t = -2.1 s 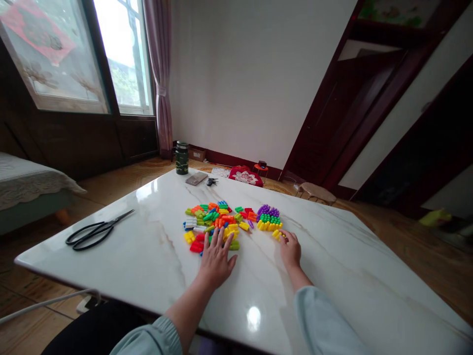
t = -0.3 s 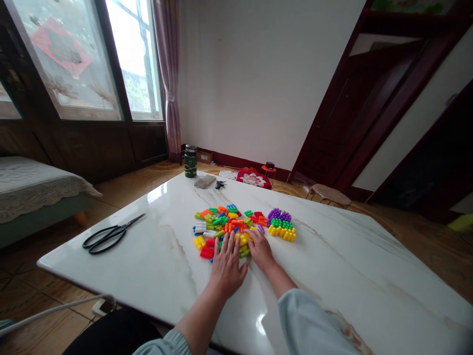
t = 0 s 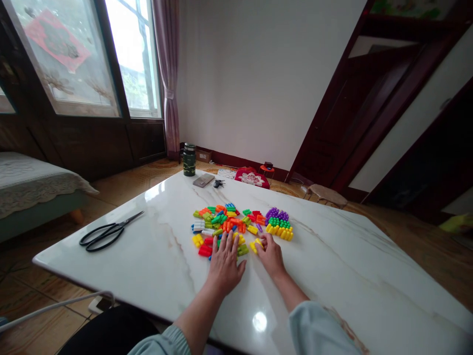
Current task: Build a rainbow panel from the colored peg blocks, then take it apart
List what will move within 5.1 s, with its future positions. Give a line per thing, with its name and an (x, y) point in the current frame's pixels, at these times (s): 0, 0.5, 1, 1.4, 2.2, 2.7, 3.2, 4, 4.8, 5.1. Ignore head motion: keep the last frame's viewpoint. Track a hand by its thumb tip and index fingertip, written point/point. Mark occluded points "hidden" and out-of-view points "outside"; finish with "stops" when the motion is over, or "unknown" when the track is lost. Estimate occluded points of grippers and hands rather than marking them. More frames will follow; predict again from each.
yellow peg block: (256, 246) (264, 253) (278, 241) (280, 238) (280, 235) (278, 235) (278, 235) (278, 235) hidden hidden
yellow peg block: hidden hidden hidden hidden hidden (240, 237) (240, 237) (259, 249) (274, 246) (286, 254)
right hand: (257, 243)/(258, 238) (263, 261)/(259, 245) (277, 243)/(277, 241) (279, 242)/(280, 246) (282, 245)/(280, 243) (284, 246)/(283, 238) (262, 246)/(259, 236) (264, 246)/(265, 257) (273, 255)/(276, 244) (290, 254)/(291, 245)

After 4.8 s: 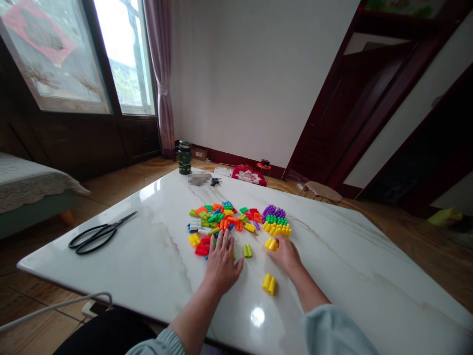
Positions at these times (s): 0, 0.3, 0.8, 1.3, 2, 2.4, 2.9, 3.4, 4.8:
yellow peg block: (272, 244) (284, 251) (287, 241) (286, 237) (283, 235) (283, 235) (283, 235) (283, 235) hidden
yellow peg block: (270, 284) (270, 284) (270, 284) (270, 284) (270, 284) (270, 281) (294, 248) (292, 238) (291, 235)
right hand: (271, 252)/(273, 242) (288, 251)/(288, 242) (285, 245)/(288, 239) (285, 241)/(290, 232) (271, 256)/(276, 258) (270, 293)/(266, 280) (294, 245)/(292, 244) (291, 233)/(292, 235) (269, 253)/(267, 255)

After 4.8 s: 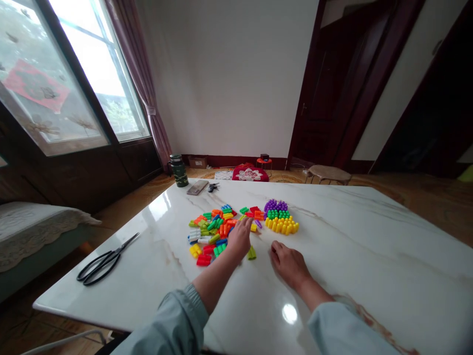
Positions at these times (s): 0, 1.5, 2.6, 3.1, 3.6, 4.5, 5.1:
small yellow peg block: (253, 228) (266, 230) (269, 226) (269, 226) (269, 226) (269, 226) hidden
small yellow peg block: (228, 216) hidden hidden hidden hidden (270, 245) (270, 237)
left hand: (245, 235)/(252, 222) (262, 226)/(265, 225) (233, 219)/(238, 213) (228, 218)/(231, 216) (238, 218)/(235, 216) (265, 244)/(274, 245) (265, 242)/(275, 233)

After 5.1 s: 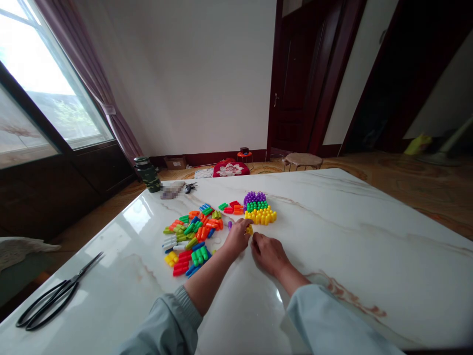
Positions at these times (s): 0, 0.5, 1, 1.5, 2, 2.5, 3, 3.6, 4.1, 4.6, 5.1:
yellow peg block: (171, 259) (171, 259) (171, 259) (171, 259) (170, 260) (184, 257) (184, 257) (187, 247) (248, 249) (269, 227) (266, 224)
left hand: (245, 235)/(254, 224) (247, 230)/(247, 225) (251, 228)/(249, 229) (251, 229)/(251, 228) (165, 262)/(178, 251) (173, 252)/(180, 249) (226, 274)/(231, 269) (191, 249)/(192, 240) (248, 254)/(253, 246) (247, 255)/(249, 240) (247, 254)/(250, 240)
right hand: (255, 242)/(254, 243) (255, 244)/(254, 244) (255, 243)/(254, 243) (255, 242)/(254, 243) (256, 244)/(255, 245) (256, 243)/(255, 245) (256, 243)/(256, 245) (255, 243)/(255, 245) (252, 243)/(252, 246) (268, 230)/(270, 228) (270, 225)/(268, 221)

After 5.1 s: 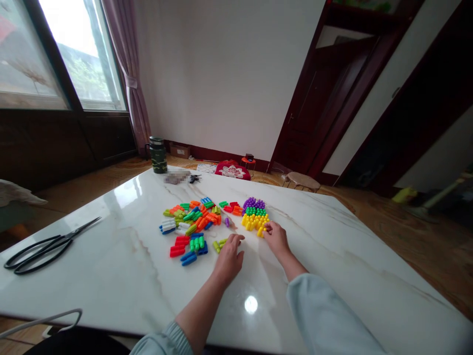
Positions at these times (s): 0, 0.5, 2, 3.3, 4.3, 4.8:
orange peg block: hidden hidden (237, 210) (237, 210) (239, 207) (242, 225)
left hand: (240, 253)/(246, 241) (239, 254)/(246, 241) (239, 253)/(245, 241) (195, 211)/(187, 207) (239, 214)/(241, 203) (229, 203)/(226, 203)
right hand: (265, 232)/(264, 228) (258, 238)/(254, 236) (254, 243)/(250, 236) (252, 252)/(247, 241) stops

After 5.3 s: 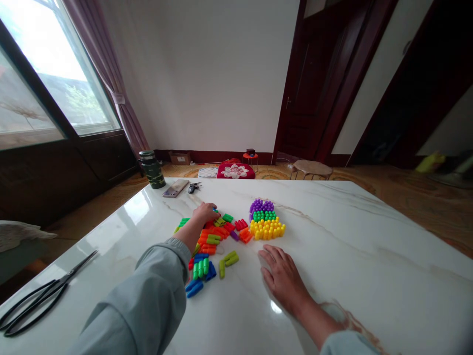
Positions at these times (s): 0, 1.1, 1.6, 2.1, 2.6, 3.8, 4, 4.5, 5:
blue peg block: (215, 212) (237, 228) (241, 228) (241, 236) (238, 225) hidden hidden hidden hidden
red peg block: hidden hidden (232, 234) (229, 248) (227, 250) (220, 255) hidden hidden hidden
white peg block: (164, 253) (164, 253) (164, 253) (164, 253) (164, 253) (164, 253) (164, 253) (174, 246) (214, 252)
green peg block: (201, 268) (201, 268) (201, 268) (201, 268) (201, 268) (218, 269) (222, 269) (226, 279) (226, 279)
left hand: (219, 216)/(216, 208) (230, 230)/(236, 216) (233, 238)/(236, 234) (232, 251)/(233, 255) (228, 255)/(233, 239) (211, 270)/(219, 254) (212, 262)/(215, 247) (176, 246)/(179, 235) (219, 256)/(218, 260)
right hand: (265, 267)/(259, 254) (265, 266)/(258, 253) (265, 266)/(258, 253) (236, 237)/(237, 238) (237, 232)/(235, 224) (235, 265)/(236, 246) (234, 255)/(232, 242) (231, 253)/(229, 244) (220, 254)/(216, 250)

